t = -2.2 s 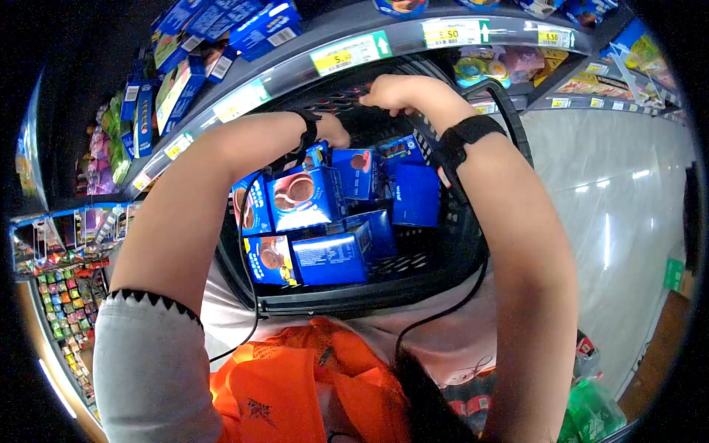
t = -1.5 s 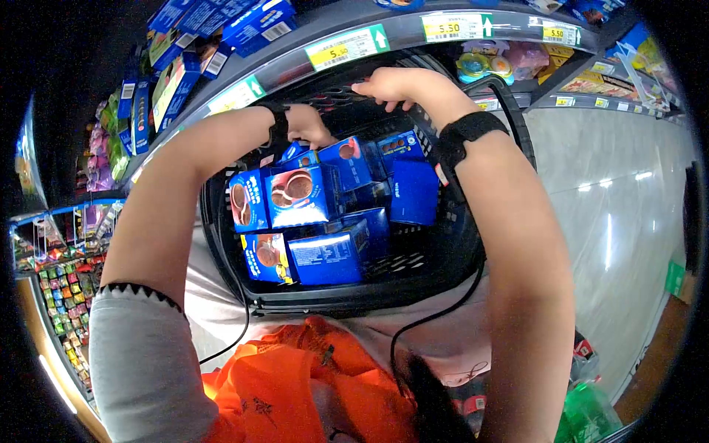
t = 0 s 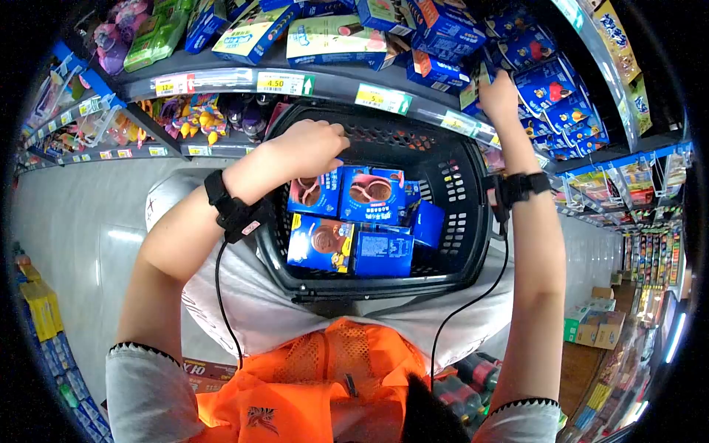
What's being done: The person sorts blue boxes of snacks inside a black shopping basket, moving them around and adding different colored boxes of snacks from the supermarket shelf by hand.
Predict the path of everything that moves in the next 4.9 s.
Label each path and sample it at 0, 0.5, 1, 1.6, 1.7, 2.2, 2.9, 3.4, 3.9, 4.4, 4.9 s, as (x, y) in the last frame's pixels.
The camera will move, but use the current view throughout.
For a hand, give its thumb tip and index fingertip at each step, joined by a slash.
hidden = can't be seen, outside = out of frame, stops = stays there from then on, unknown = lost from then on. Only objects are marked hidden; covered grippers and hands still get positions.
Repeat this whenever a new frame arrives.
blue box with pink cookie picture: (372, 196) (372, 196) (432, 175) (363, 186) (357, 182) (415, 157) (354, 171) (337, 177) hidden hidden hidden
blue box with pink cookie picture: (315, 192) (315, 189) (299, 196) (285, 217) (285, 219) (289, 216) (287, 211) (338, 150) (324, 150) (302, 150) (302, 150)
blue and yellow Minion cookie box: (321, 244) (321, 244) (321, 244) (321, 244) (321, 244) (321, 244) (321, 244) (321, 244) (321, 244) (325, 262) (328, 210)
blue cookie box with white text panel: (383, 251) (383, 251) (383, 251) (383, 251) (383, 251) (383, 251) (383, 251) (383, 251) (383, 251) (386, 262) (384, 268)
slim blue cookie box: hidden hidden (389, 193) (389, 193) (389, 193) (389, 193) (389, 193) (377, 198) (385, 173) (369, 191) (369, 191)
left hand: (332, 162)/(340, 144) (315, 208)/(338, 150) (311, 195)/(325, 159) (300, 207)/(318, 186) (299, 206)/(317, 184) (297, 206)/(314, 181) (306, 197)/(312, 166) (308, 159)/(322, 118) (312, 170)/(323, 144) (339, 252)/(326, 233) (338, 194)/(333, 178)
right hand: (481, 75)/(491, 76) (394, 183)/(393, 142) (437, 194)/(446, 159) (358, 207)/(335, 170) (356, 201)/(337, 161) (425, 172)/(436, 128) (358, 165)/(390, 151) (369, 203)/(391, 179) (376, 161)/(390, 140) (390, 268)/(376, 233) (400, 257)/(399, 240)

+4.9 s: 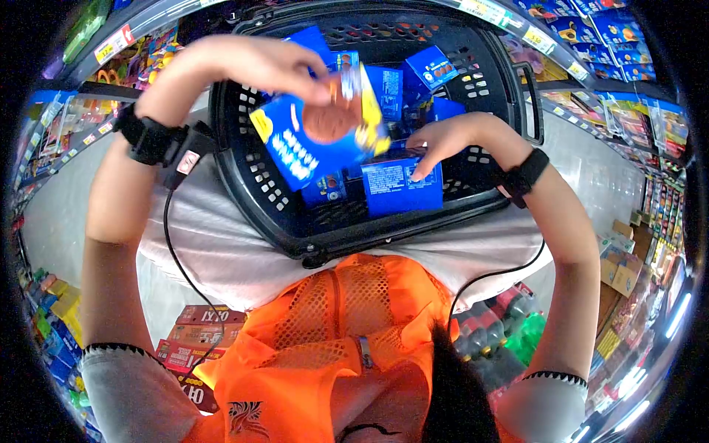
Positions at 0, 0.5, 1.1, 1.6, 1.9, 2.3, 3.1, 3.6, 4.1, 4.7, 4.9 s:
black shopping basket: (368, 135) (368, 135) (375, 121) (347, 115) (312, 120) (334, 109) (372, 109) stops
blue box with pink cookie picture: (305, 50) (305, 50) (305, 50) (305, 50) (305, 50) (270, 49) (287, 41) stops
blue and yellow Minion cookie box: (321, 124) (337, 74) (334, 162) (334, 162) (334, 162) (334, 162) (317, 167) (335, 180) (324, 183) (297, 169) (297, 169)
blue cookie box with white text panel: (402, 185) (498, 58) (421, 164) (421, 164) (421, 164) (421, 164) (384, 135) (444, 120) (447, 108) (458, 109) (458, 109)
left hand: (322, 102)/(318, 82) (325, 43)/(327, 37) (330, 110)/(324, 103) (250, 130)/(236, 140) (209, 116)/(210, 120) (252, 85)/(248, 69) (329, 186)/(362, 106) (338, 188)/(382, 133) (340, 189)/(362, 162) (344, 135)/(357, 115) (366, 76)/(373, 63)
right hand: (420, 177)/(418, 153) (538, 72)/(514, 65) (495, 102)/(509, 69) (489, 111)/(513, 100) (463, 114)/(495, 103) (476, 121)/(501, 105) (406, 165)/(394, 96) (454, 113)/(478, 82) (456, 116)/(464, 85) (468, 18)/outside unknown

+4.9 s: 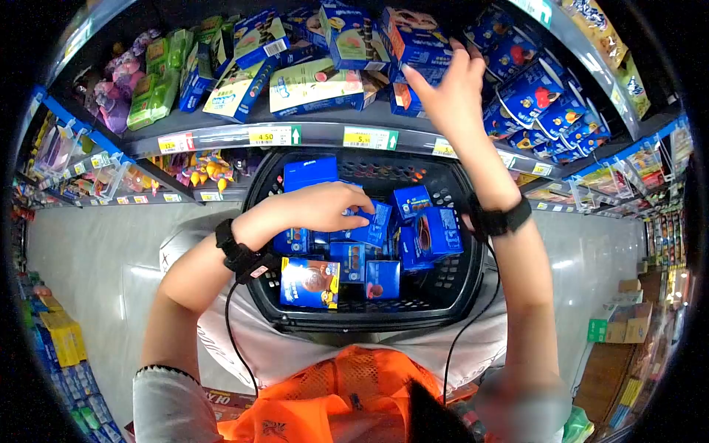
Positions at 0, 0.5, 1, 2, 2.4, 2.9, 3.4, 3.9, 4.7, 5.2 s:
blue and peach Minion wafer roll box: (419, 47) (449, 73) (397, 198) (371, 158) (350, 147) (367, 171) (394, 205) (381, 212) (371, 160) (369, 181)
peach wafer roll box: hidden (412, 47) (412, 47) (412, 47) (415, 43) (483, 171) (453, 225) (403, 226) (385, 212) (424, 193)
left hand: (361, 223)/(367, 212) (360, 163)/(373, 160) (393, 184)/(403, 178) (362, 152)/(372, 152) (327, 138)/(354, 138) (361, 171)/(372, 166) (387, 194)/(395, 194) (387, 205)/(387, 205) (382, 186)/(370, 170) (367, 171)/(372, 174)
right hand: (410, 72)/(457, 43) (493, 69)/(526, 55) (442, 161)/(417, 152) (424, 153)/(436, 137) (406, 53)/(463, 43) (543, 141)/(503, 119) (503, 172)/(461, 157) (431, 168)/(418, 178) (420, 200)/(397, 201) (444, 190)/(425, 194)

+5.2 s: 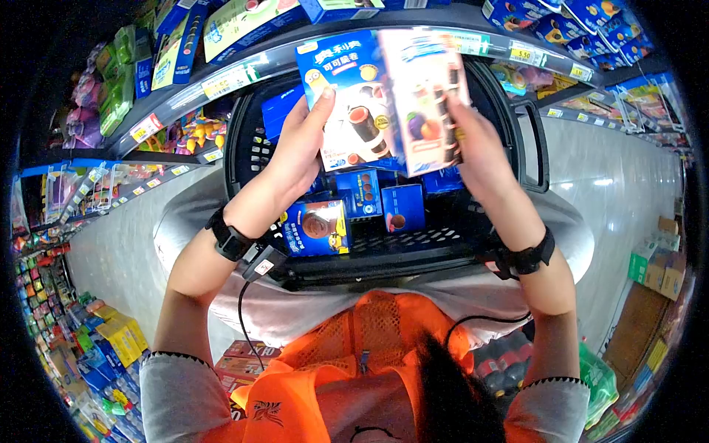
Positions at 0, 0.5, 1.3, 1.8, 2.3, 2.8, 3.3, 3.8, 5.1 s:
blue and peach Minion wafer roll box: (346, 100) (345, 98) (348, 100) (352, 106) (355, 109) (360, 112) hidden hidden hidden
peach wafer roll box: (427, 102) (427, 97) (432, 93) (438, 101) (439, 105) (446, 87) (364, 155) (380, 132) (385, 128)
blue and green wafer roll box: outside outside outside outside outside outside outside outside (360, 7)
left hand: (331, 88)/(346, 89) (305, 76)/(343, 76) (306, 79)/(340, 80) (309, 85)/(340, 83) (310, 89)/(339, 84) (322, 88)/(357, 89) (364, 132)/(363, 131) (377, 114)/(388, 124) (354, 59)/(362, 46)
right hand: (448, 95)/(427, 103) (451, 95)/(434, 100) (454, 96)/(438, 93) (438, 110)/(438, 93) (435, 116)/(439, 98) (471, 86)/(443, 86) (381, 151)/(392, 118) (564, 63)/(532, 45) (511, 61)/(480, 50)

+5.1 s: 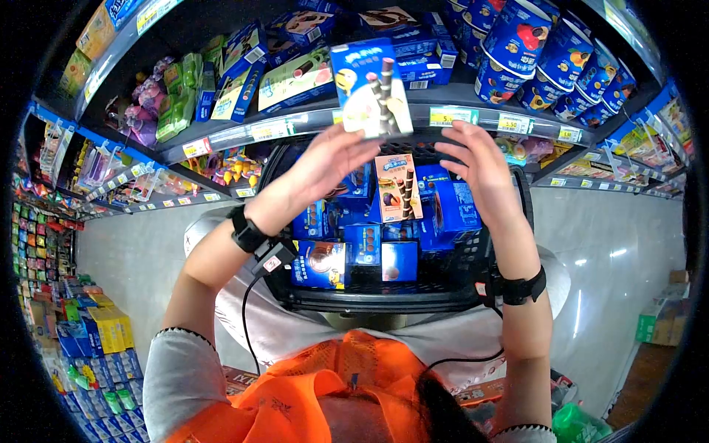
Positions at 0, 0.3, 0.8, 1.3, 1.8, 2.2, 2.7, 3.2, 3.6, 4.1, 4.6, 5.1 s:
blue and green wafer roll box: (371, 89) (406, 165) (432, 141) (429, 148) (393, 161) (373, 162) (346, 163) (326, 120) (356, 142) (363, 168) (438, 176) (449, 190)
pale green wafer roll box: (296, 80) (296, 80) (302, 77) (333, 119) (362, 188) (375, 179) (397, 141) (430, 125) (420, 146) (448, 161) (471, 174) hidden
left hand: (359, 128)/(369, 119) (370, 206)/(384, 189) (293, 94)/(279, 57) (313, 127)/(319, 85) (334, 182)/(357, 144) (342, 181)/(348, 123) (346, 149)/(356, 146) (305, 117)/(322, 113) (332, 137)/(345, 131) (354, 162)/(350, 154) (355, 166)/(364, 157) (356, 169)/(367, 165)
right hand: (468, 127)/(452, 121) (422, 150)/(421, 146) (457, 125)/(435, 126) (455, 132)/(445, 132) (408, 156)/(404, 156) (387, 176)/(383, 168) (415, 149)/(396, 148) (445, 132)/(438, 127) (415, 152)/(405, 144) (387, 183)/(382, 169) (447, 167)/(451, 161) (462, 184)/(470, 178)

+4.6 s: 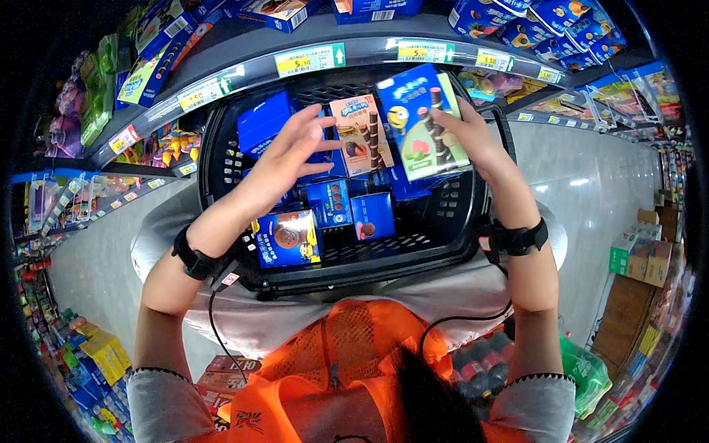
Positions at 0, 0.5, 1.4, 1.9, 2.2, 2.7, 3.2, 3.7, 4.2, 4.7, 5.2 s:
blue and green wafer roll box: (422, 124) (429, 136) (405, 120) (398, 118) (398, 118) (424, 128) (424, 128) (424, 128) (424, 128) hidden hidden
pale green wafer roll box: (146, 78) (146, 78) (146, 78) (147, 74) (151, 64) (247, 73) (336, 113) (319, 131) (340, 143) (407, 101) (438, 122)
left hand: (315, 122)/(322, 107) (316, 124)/(327, 116) (158, 55)/(163, 43) (158, 75)/(121, 68) (162, 71)/(126, 59) (230, 125)/(210, 35) (275, 122)/(264, 60) (268, 90)/(276, 81) (325, 144)/(329, 126) (297, 120)/(317, 88) (161, 42)/(170, 45)
right hand: (427, 110)/(428, 102) (439, 127)/(446, 118) (410, 142)/(422, 104) (404, 142)/(416, 105) (395, 141)/(407, 103) (403, 97)/(401, 81) (382, 129)/(379, 95) (348, 177)/(356, 110) (340, 174)/(366, 105) (398, 136)/(428, 69) (427, 136)/(443, 89)

